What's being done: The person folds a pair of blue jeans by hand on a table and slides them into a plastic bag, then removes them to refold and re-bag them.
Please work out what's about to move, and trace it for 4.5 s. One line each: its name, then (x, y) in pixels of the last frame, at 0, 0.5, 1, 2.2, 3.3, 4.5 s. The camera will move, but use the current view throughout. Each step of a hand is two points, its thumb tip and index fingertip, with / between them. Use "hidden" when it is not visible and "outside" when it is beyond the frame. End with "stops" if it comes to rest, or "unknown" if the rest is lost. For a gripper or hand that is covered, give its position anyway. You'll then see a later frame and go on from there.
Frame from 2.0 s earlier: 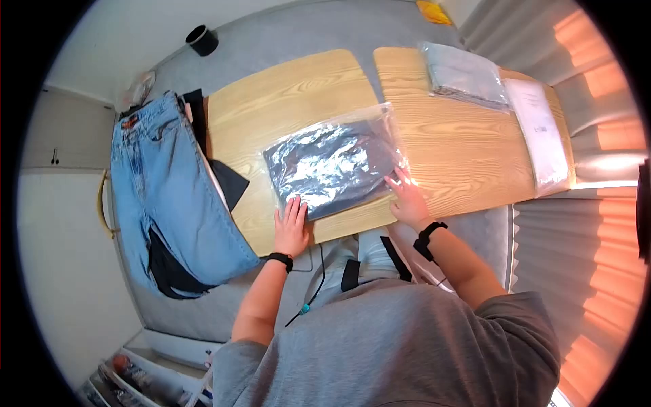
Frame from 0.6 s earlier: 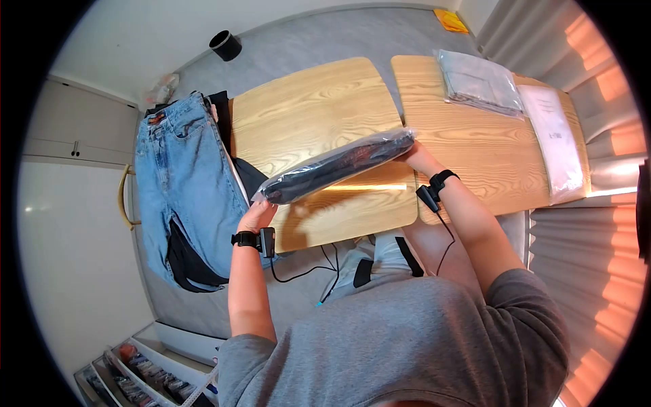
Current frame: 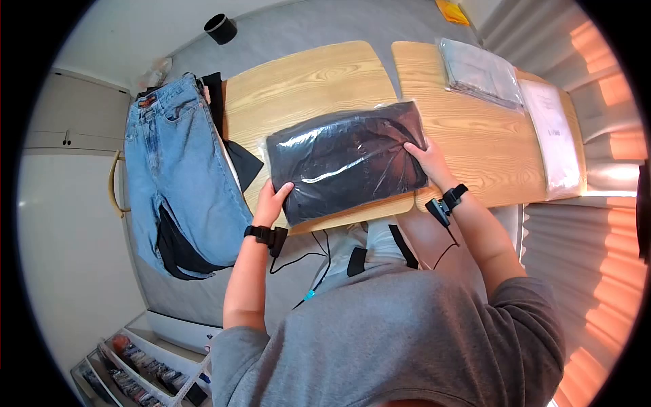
dark folded pants in clear plastic bag: (346, 161) (353, 170) (350, 173) (351, 171) (351, 171) (395, 151)
left hand: (289, 181)/(287, 175) (301, 184)/(290, 186) (311, 224)/(293, 191) (344, 201)/(340, 172) (341, 194)/(338, 165) (338, 178)/(327, 170)
right hand: (406, 143)/(406, 133) (402, 179)/(417, 157) (400, 201)/(415, 155) (361, 185)/(352, 165) (354, 183)/(346, 160) (455, 159)/(453, 149)

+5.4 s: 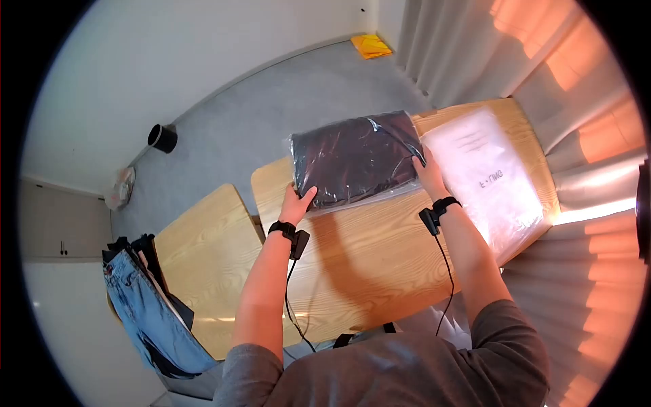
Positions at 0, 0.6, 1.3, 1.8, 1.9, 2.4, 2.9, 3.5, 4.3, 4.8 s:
light blue jeans: (145, 310) (145, 310) (145, 310) (152, 319) (152, 318) (154, 319) (151, 322) (190, 360) (231, 332) (236, 351)
left hand: (312, 185)/(293, 179) (198, 302)/(191, 296) (200, 347)/(193, 347) (201, 342)/(196, 343) (201, 342)/(198, 342) (198, 342)/(195, 342) (196, 344)/(197, 342) (236, 368)/(236, 368) (175, 329)/(169, 335) (172, 366)/(173, 364)
right hand: (414, 155)/(424, 140) (356, 257)/(353, 249) (222, 346)/(220, 342) (232, 355)/(230, 351) (236, 357)/(235, 353) (266, 359)/(266, 353) (277, 359)/(277, 354) (249, 355)/(245, 348) (289, 350)/(292, 341) (311, 363)/(313, 353)

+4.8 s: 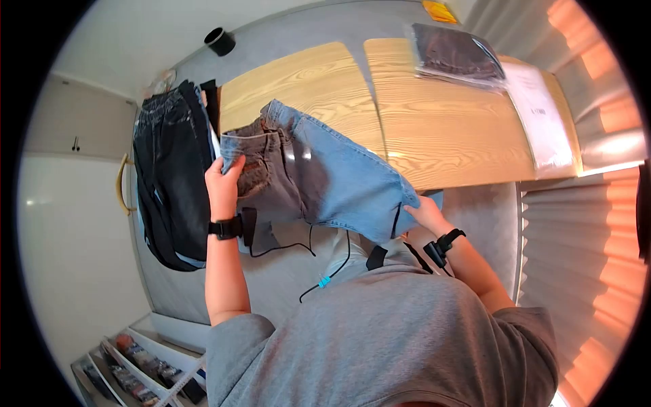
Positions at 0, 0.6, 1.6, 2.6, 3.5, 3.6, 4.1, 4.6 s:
light blue jeans: (317, 178) (480, 203) (555, 257) (596, 262) (595, 247) (594, 245) (561, 252) (548, 224)
left hand: (241, 154)/(240, 156) (501, 223)/(513, 204) (538, 181)/(537, 169) (587, 243)/(584, 232) (567, 260)/(586, 244) (563, 259)/(582, 245) (568, 236)/(586, 215) (590, 236)/(594, 223)
right hand: (404, 205)/(405, 196) (519, 210)/(535, 195) (581, 283)/(589, 271) (598, 263)/(593, 252) (590, 258)/(597, 236) (590, 256)/(593, 238) (582, 252)/(582, 235) (542, 264)/(554, 252)

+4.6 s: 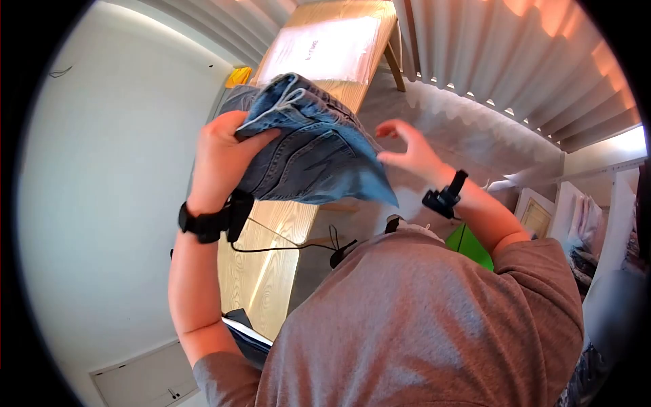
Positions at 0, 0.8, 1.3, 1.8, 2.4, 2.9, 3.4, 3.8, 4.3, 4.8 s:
light blue jeans: (310, 153) (236, 194) (248, 229) (253, 246) (253, 255) (278, 245) (285, 235) (283, 230) (275, 220) (276, 220)
left hand: (272, 131)/(261, 121) (90, 254)/(88, 255) (136, 316)/(142, 320) (218, 324)/(219, 324) (234, 326)/(223, 329) (284, 297)/(265, 288) (285, 294)/(271, 277) (246, 259)/(239, 250) (244, 247)/(242, 248) (242, 254)/(242, 256)
right hand: (382, 156)/(379, 127) (376, 160)/(377, 153) (364, 139)/(368, 133) (247, 176)/(249, 168) (279, 174)/(276, 162) (286, 148)/(294, 132) (315, 143)/(321, 134) (295, 132)/(305, 127) (290, 123)/(293, 124) (286, 126)/(288, 126)

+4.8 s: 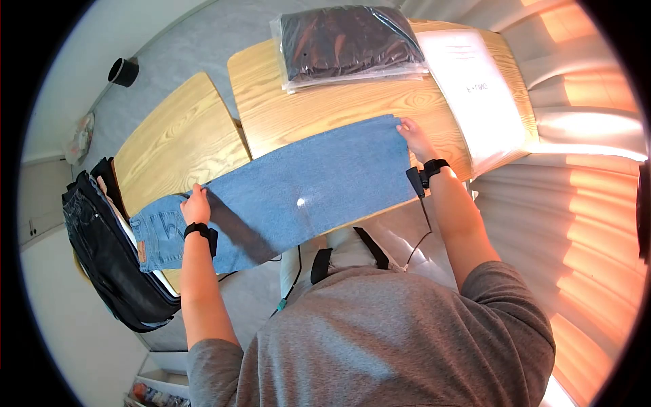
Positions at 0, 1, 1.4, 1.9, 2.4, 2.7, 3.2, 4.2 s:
light blue jeans: (280, 195) (275, 192) (260, 203) (276, 201) (255, 211) (246, 212) (236, 215) (268, 199)
left hand: (203, 188)/(199, 189) (203, 182)/(198, 184) (204, 181)/(199, 183) (187, 236)/(168, 235) (187, 243)/(173, 232) (166, 248)/(165, 253) (165, 248)/(167, 258) (255, 254)/(249, 237)
right hand: (395, 125)/(393, 123) (395, 128)/(407, 131) (398, 146)/(409, 150) (438, 136)/(446, 145) (292, 169)/(292, 149) (235, 184)/(234, 162) unknown

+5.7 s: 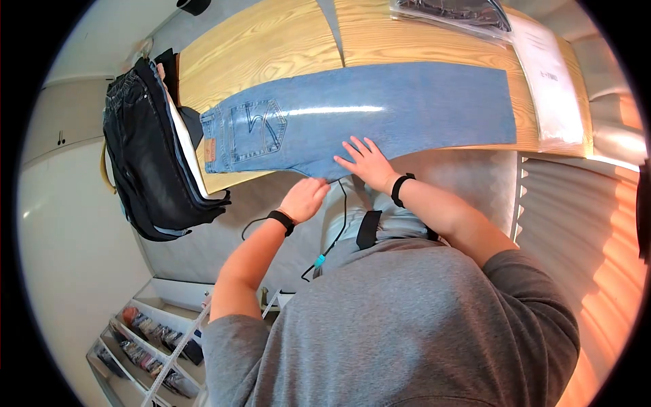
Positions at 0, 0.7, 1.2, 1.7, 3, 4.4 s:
light blue jeans: (351, 118) (347, 115) (346, 109) (343, 108) (377, 105) (360, 97)
left hand: (318, 194)/(327, 186) (298, 163)/(301, 154) (298, 138)/(294, 135) (300, 129)/(292, 135) (332, 141)/(325, 117) (337, 132)/(328, 109)
right hand: (355, 165)/(337, 155) (378, 158)/(363, 149) (369, 125)/(378, 127) (365, 119)/(377, 124) (505, 131)/(513, 134) (484, 76)/(487, 73)

